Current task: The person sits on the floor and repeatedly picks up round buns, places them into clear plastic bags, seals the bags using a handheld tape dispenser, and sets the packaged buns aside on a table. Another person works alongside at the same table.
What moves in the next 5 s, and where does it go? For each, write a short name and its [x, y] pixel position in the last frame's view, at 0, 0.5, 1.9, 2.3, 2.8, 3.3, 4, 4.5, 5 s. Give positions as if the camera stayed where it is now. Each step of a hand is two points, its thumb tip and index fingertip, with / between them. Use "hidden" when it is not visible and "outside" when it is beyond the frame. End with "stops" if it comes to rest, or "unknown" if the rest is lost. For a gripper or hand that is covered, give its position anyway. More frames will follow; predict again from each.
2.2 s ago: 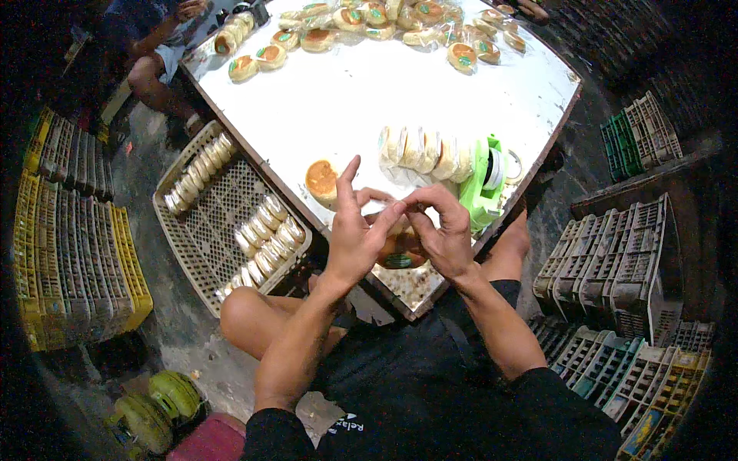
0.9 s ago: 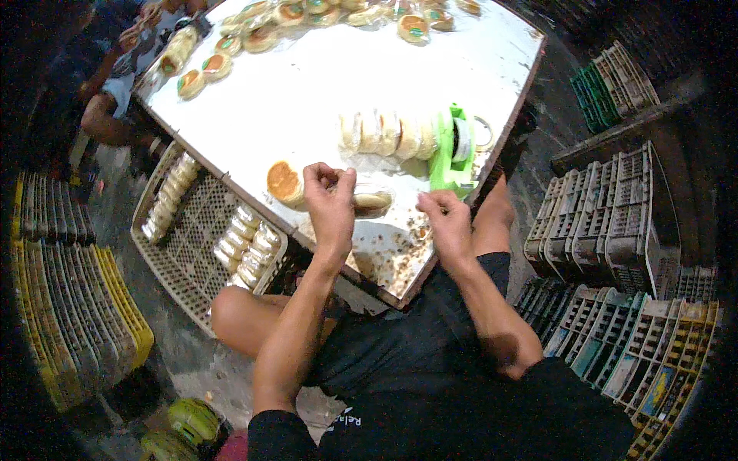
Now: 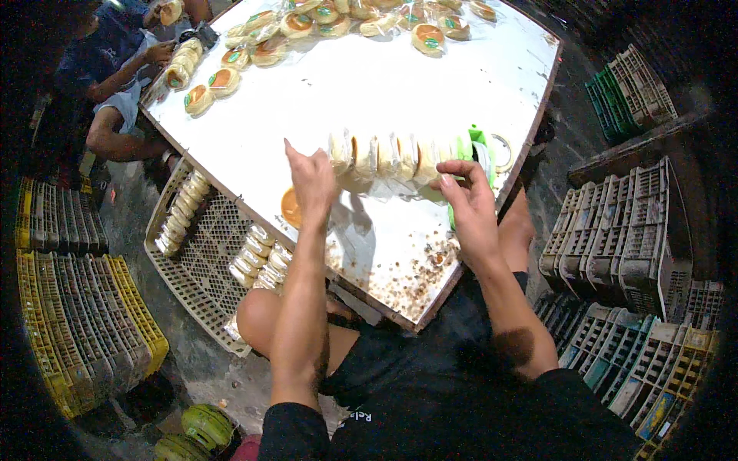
bagged round bun: [292, 207] [386, 226] [384, 253] [355, 258] [385, 264] [386, 250] [390, 236] [372, 244] [324, 158]
left hand: [332, 147]/[288, 138] [312, 197]/[342, 197] [382, 233]/[363, 218] [350, 231]/[340, 229] [383, 242]/[325, 199] [391, 245]/[377, 242] [373, 211]/[353, 211] [369, 226]/[345, 215] [330, 150]/[309, 148]
right hand: [442, 178]/[444, 168] [388, 249]/[413, 212] [413, 205]/[411, 195] [356, 264]/[351, 227] [395, 252]/[391, 241] [403, 236]/[411, 235] [492, 212]/[493, 212] [382, 228]/[391, 207] [403, 75]/[412, 66]

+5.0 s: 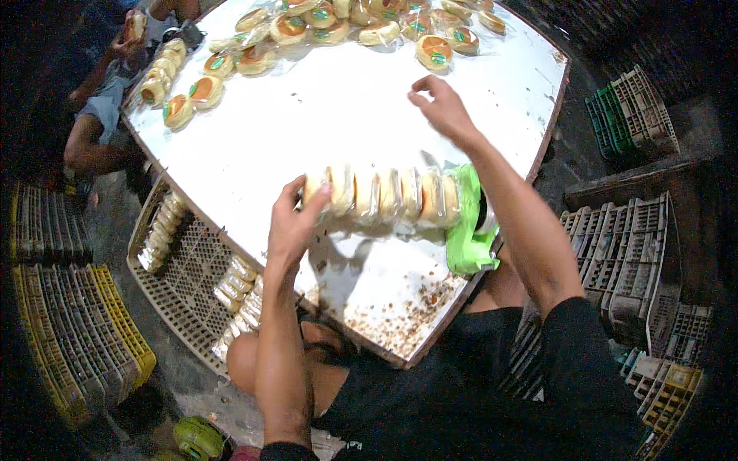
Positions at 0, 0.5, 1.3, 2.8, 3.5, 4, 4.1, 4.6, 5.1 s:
bagged round bun: [434, 53] [354, 90] [384, 376] [345, 310] [348, 320] [341, 306] [344, 301] [339, 273] [343, 304]
left hand: [324, 190]/[299, 179] [266, 195]/[258, 185] [334, 346]/[340, 319] [339, 258]/[296, 224] [345, 284]/[333, 266] [309, 260]/[281, 252] [306, 258]/[278, 248] [308, 240]/[285, 237] [321, 269]/[294, 261]
right hand: [409, 97]/[418, 86] [358, 94]/[371, 71] [444, 314]/[438, 304] [362, 274]/[355, 259] [361, 278]/[376, 265] [374, 263]/[394, 240] [442, 239]/[456, 219] [495, 229]/[490, 236] [340, 295]/[343, 280]

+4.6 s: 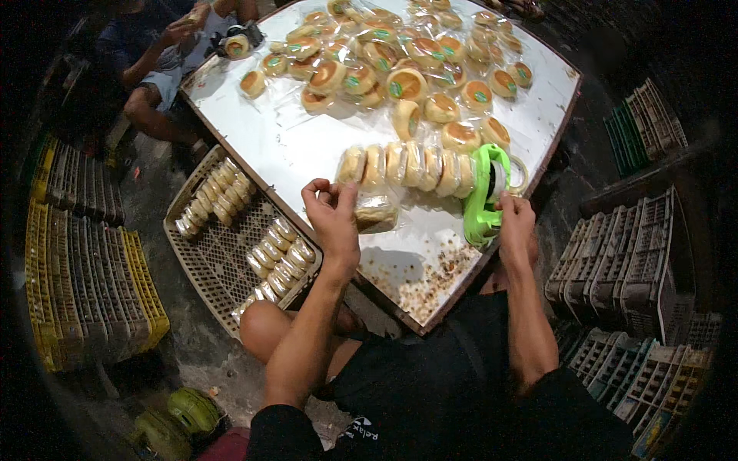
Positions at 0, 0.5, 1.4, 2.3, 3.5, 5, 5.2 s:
bagged round bun: [372, 212] [376, 228] [343, 173] [333, 172] stops
bagged round bun: [406, 85] [406, 85] [406, 85] [399, 234] [380, 250] [400, 236] [392, 240]
left hand: [351, 185]/[331, 184] [358, 205]/[337, 199] [357, 176]/[325, 160] [361, 196]/[357, 186] [384, 219]/[361, 187] [383, 206]/[368, 208] [378, 211]/[365, 211]
right hand: [505, 203]/[502, 213] [372, 221]/[375, 212] [391, 116]/[407, 102] [427, 208]/[423, 200] [398, 229]/[396, 206] [488, 242]/[482, 251] [412, 233]/[414, 234]

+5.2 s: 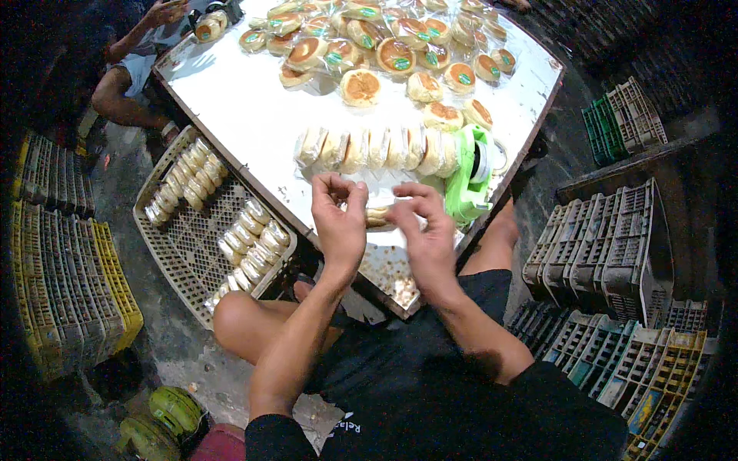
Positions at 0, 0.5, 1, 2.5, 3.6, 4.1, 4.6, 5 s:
bagged round bun: [356, 149] [343, 150] [332, 152] [226, 253] stops
bagged round bun: [333, 149] [323, 151] [315, 154] [217, 263] stops
bagged round bun: [376, 214] [304, 164] hidden hidden [202, 287] stops
bagged round bun: [360, 88] [360, 88] [360, 88] [360, 88] [373, 202] [376, 202] [362, 226] [379, 219]
left hand: [360, 185]/[346, 185] [301, 155]/[294, 142] [320, 169]/[331, 117] [230, 268]/[199, 246] [353, 205]/[331, 180] [366, 181]/[366, 173] [304, 159]/[310, 172] [355, 168]/[360, 175]
right hand: [397, 208]/[397, 209] [338, 174]/[343, 154] [368, 161]/[350, 117] [255, 288]/[245, 275] [394, 196]/[387, 183] [436, 176]/[439, 167] [401, 144]/[391, 143] [391, 176]/[407, 150]

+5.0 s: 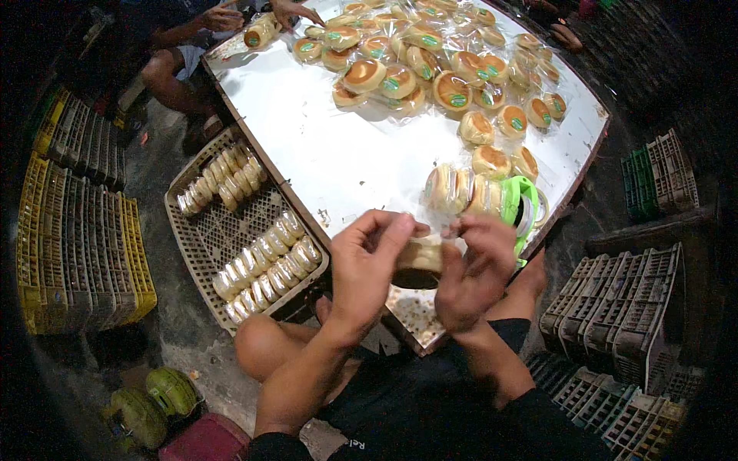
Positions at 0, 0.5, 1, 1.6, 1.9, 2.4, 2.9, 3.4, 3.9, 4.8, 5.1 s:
bagged round bun: [417, 260] [404, 284] [402, 262] [420, 258] [422, 259] [406, 272] [420, 179] hidden hidden [424, 181] [424, 181]
bagged round bun: [490, 160] [490, 160] [490, 160] [490, 160] [490, 160] [490, 160] [490, 160] [403, 168] [421, 251] [415, 259] [409, 280]
left hand: [409, 219]/[411, 224] [402, 242]/[372, 193] [402, 257]/[391, 244] [413, 224]/[402, 222] [417, 227]/[402, 222] [405, 224]/[390, 206] [421, 160]/[395, 152] [417, 191]/[395, 140] [407, 196]/[404, 192] [405, 224]/[409, 226] [405, 237]/[386, 207]
right hand: [443, 234]/[463, 211] [418, 258]/[416, 238] [418, 249]/[425, 241] [520, 245]/[518, 251] [505, 270]/[497, 274] [416, 256]/[413, 238] [559, 199]/[579, 201] [464, 174]/[507, 138] [461, 227]/[462, 224] [417, 263]/[438, 228] [416, 252]/[424, 238]

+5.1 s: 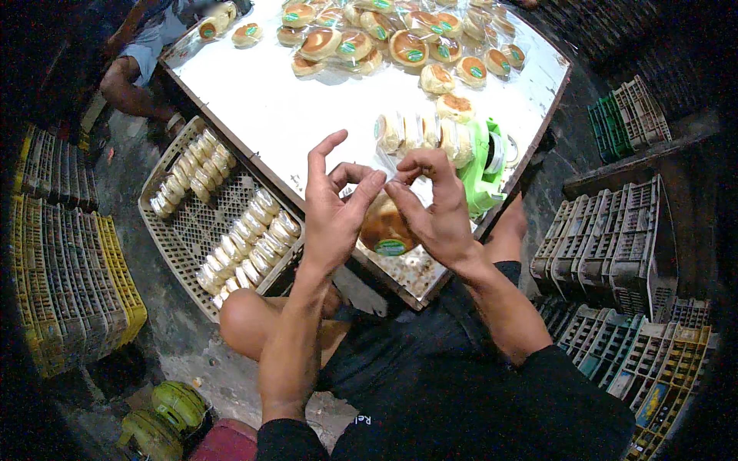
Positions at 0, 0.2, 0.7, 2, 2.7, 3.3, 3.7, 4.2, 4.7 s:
bagged round bun: [390, 227] [391, 224] [400, 199] [346, 125] [359, 129] [369, 131] stops
bagged round bun: [454, 108] [454, 108] [454, 108] [454, 108] [387, 131] [452, 215] [439, 231] [397, 236] [387, 215]
left hand: [377, 173]/[354, 149] [391, 187]/[365, 162] [377, 172]/[358, 170] [373, 120]/[353, 119] [370, 116]/[363, 114] [409, 158]/[402, 166] [425, 190]/[417, 184] [384, 188]/[352, 150] [393, 205]/[377, 176]
right hand: [391, 188]/[397, 171] [403, 195]/[408, 183] [492, 182]/[503, 176] [427, 148]/[438, 129] [398, 110]/[410, 94] [499, 165]/[488, 162] [477, 183]/[474, 164] [402, 202]/[406, 173] [405, 194]/[406, 183]

